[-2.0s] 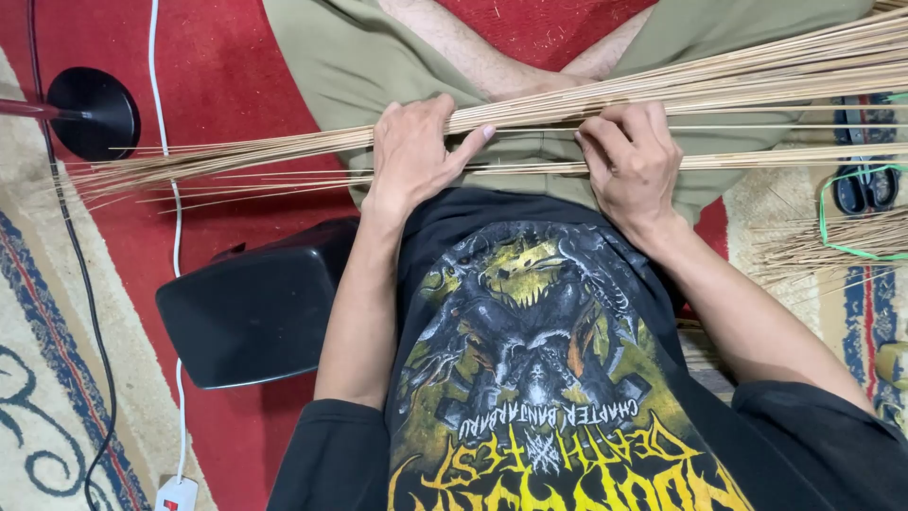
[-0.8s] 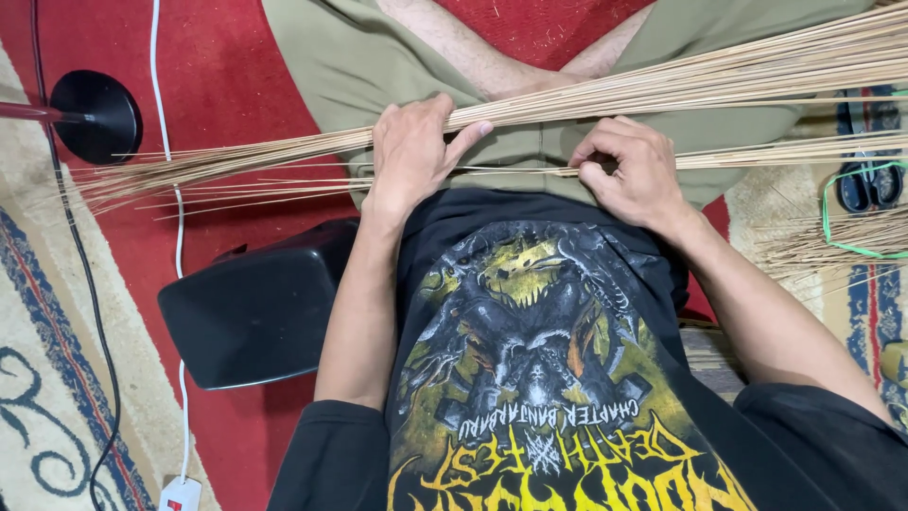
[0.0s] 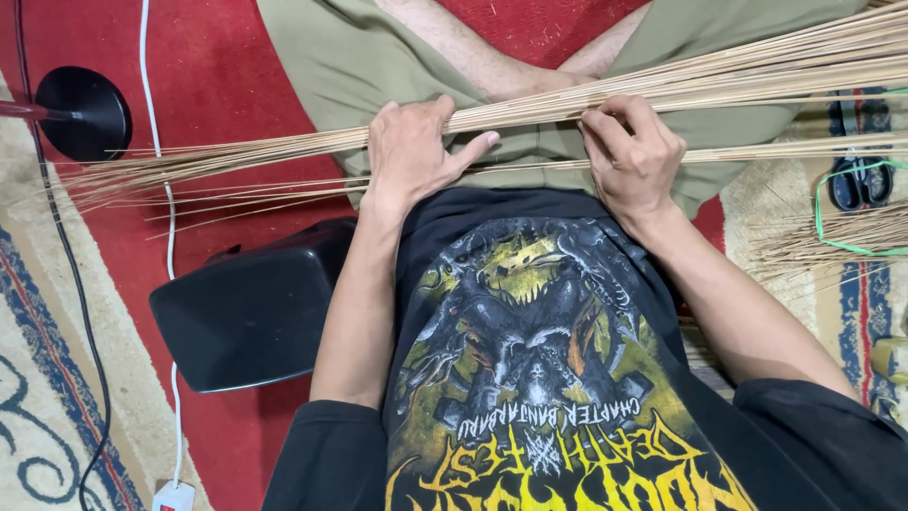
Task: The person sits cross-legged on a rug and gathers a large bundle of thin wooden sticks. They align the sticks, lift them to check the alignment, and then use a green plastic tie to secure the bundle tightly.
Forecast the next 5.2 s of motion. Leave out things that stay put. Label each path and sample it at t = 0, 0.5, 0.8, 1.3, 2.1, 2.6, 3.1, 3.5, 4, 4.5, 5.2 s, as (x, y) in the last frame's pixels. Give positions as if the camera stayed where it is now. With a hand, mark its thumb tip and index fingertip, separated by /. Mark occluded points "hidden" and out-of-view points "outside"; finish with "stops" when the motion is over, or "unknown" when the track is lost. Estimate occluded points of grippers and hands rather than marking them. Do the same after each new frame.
left hand: (492, 142)/(443, 136) (489, 131)/(443, 137) (489, 129)/(443, 135) (488, 126)/(446, 121) (503, 134)/(442, 134) (499, 128)/(445, 131) (500, 123)/(442, 133) (498, 123)/(440, 137) (499, 122)/(439, 137) (498, 121)/(440, 137) (499, 129)/(446, 134)
right hand: (589, 114)/(586, 122) (587, 119)/(591, 127) (582, 132)/(584, 139) (586, 157)/(585, 159) (603, 112)/(607, 95) (602, 101)/(606, 99) (580, 116)/(595, 119) (591, 106)/(594, 111) (594, 110)/(593, 117) (600, 113)/(598, 112) (601, 117)/(594, 122)

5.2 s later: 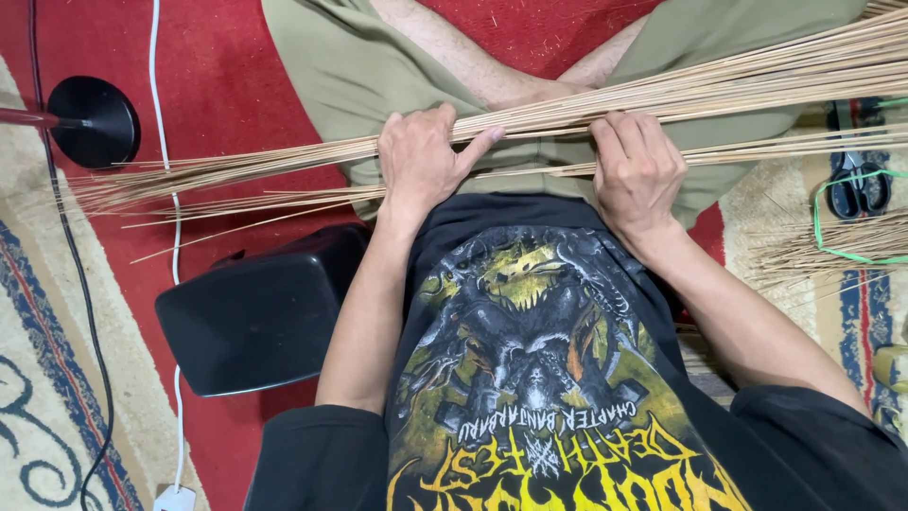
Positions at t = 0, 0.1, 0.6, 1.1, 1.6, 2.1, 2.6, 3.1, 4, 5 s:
right hand: (600, 125)/(594, 130) (603, 126)/(596, 131) (602, 118)/(593, 123) (598, 126)/(592, 130) (592, 168)/(587, 159) (590, 141)/(595, 136) (590, 118)/(599, 117) (590, 129)/(597, 131) (584, 148)/(589, 150) (598, 109)/(600, 118)

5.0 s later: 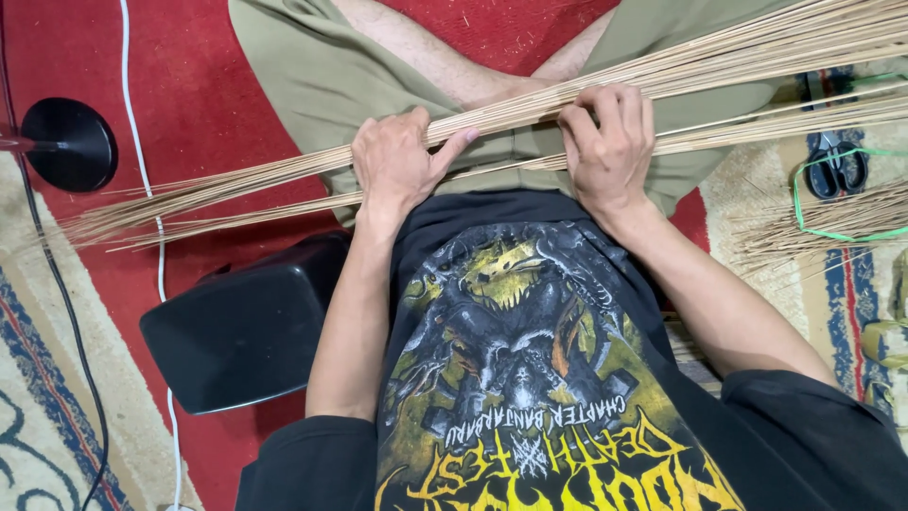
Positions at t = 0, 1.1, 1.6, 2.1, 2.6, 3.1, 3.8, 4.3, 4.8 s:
right hand: (570, 104)/(573, 114) (568, 155)/(560, 157) (564, 106)/(566, 115) (564, 111)/(570, 111) (559, 161)/(566, 154) (568, 128)/(569, 123) (567, 130)/(575, 130) (562, 159)/(574, 166) (569, 114)/(574, 109)

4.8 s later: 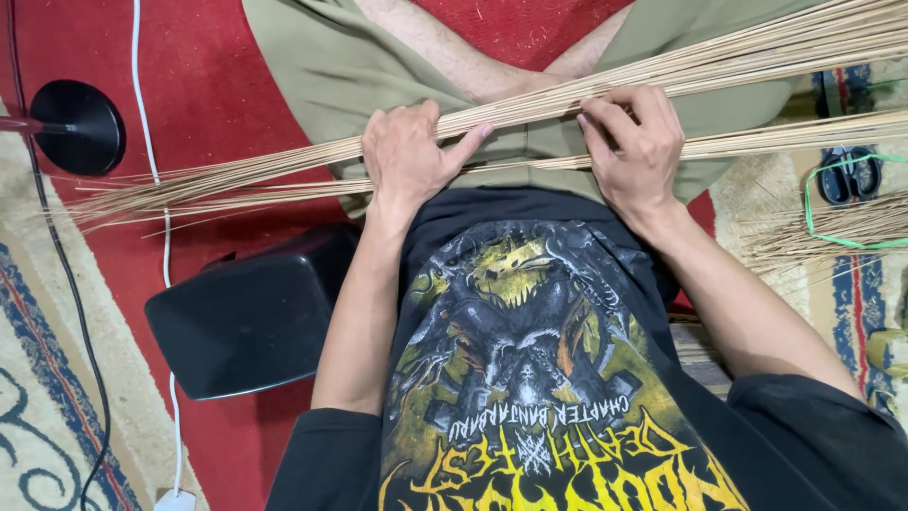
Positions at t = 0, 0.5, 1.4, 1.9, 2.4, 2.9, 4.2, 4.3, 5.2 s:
right hand: (582, 109)/(587, 105) (579, 105)/(584, 106) (579, 161)/(582, 160) (586, 113)/(584, 108) (584, 99)/(588, 100) (575, 99)/(587, 100) (576, 100)/(582, 102) (577, 102)/(582, 101) (578, 120)/(583, 117)

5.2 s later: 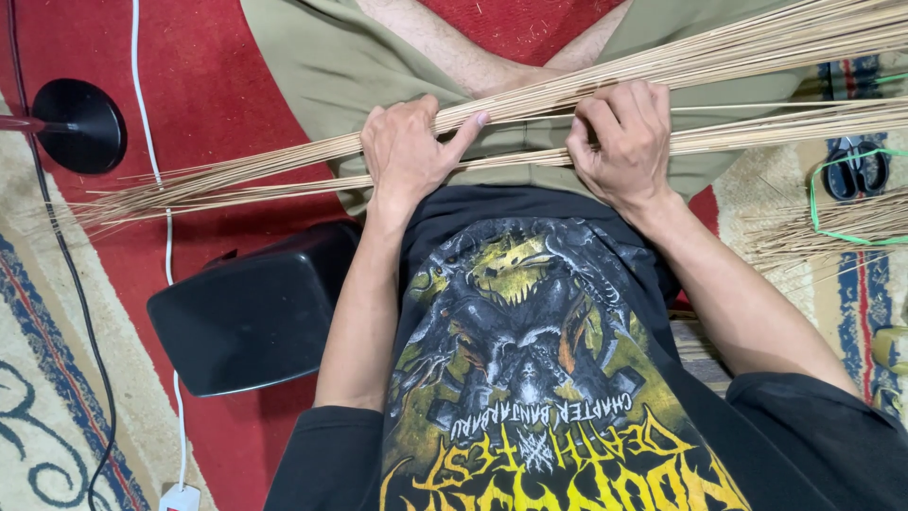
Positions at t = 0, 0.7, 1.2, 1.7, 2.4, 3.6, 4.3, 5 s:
large bundle of thin wooden sticks: (504, 104) (507, 104) (499, 109) (500, 107) (488, 62) outside outside outside
left hand: (482, 114)/(426, 142) (486, 118)/(425, 146) (489, 128)/(427, 144) (481, 127)/(426, 132) (460, 96)/(435, 85) outside outside outside
right hand: (579, 116)/(584, 113) (580, 113)/(591, 60) (591, 104)/(595, 64) (607, 98)/(602, 67) outside/(672, 5) outside outside outside

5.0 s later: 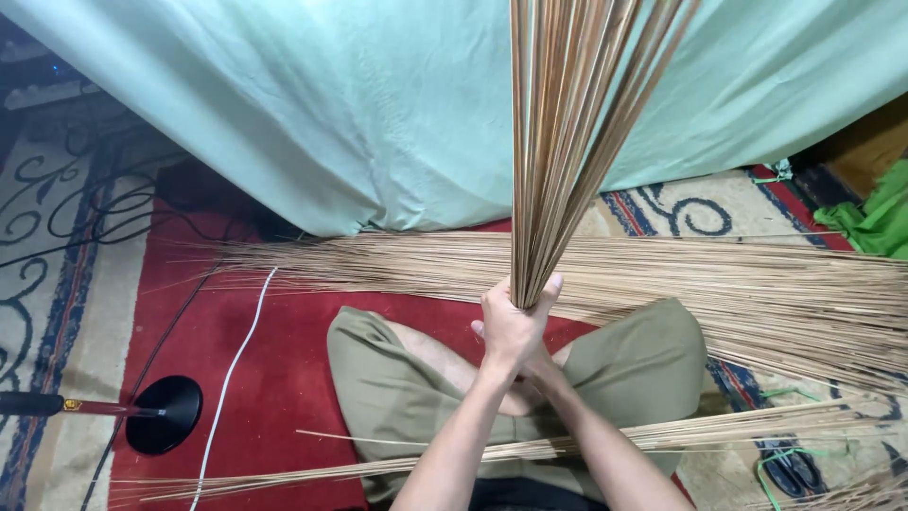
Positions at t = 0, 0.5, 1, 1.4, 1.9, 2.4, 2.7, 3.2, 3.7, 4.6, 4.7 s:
large bundle of thin wooden sticks: (553, 170) (523, 176) (523, 183) (492, 188) (501, 197) (486, 203) (461, 208) (423, 206) (449, 221) (396, 234) (398, 235)
left hand: (560, 280)/(533, 311) (533, 281)/(519, 323) (542, 289)/(517, 320) (525, 275)/(520, 314) (533, 297)/(514, 324) (518, 293)/(499, 328) (515, 281)/(505, 325) (489, 237)/(477, 280) (525, 290)/(514, 327) (486, 280)/(472, 321) (486, 282)/(473, 322)
right hand: (533, 263)/(546, 269) (535, 287)/(547, 290) (530, 318)/(540, 317) (525, 337)/(532, 334) (490, 341)/(497, 336) (472, 353)/(476, 347) (486, 364)/(487, 360) (490, 359)/(506, 366) (502, 361)/(504, 363) (547, 327)/(558, 345) (543, 331)/(554, 336)

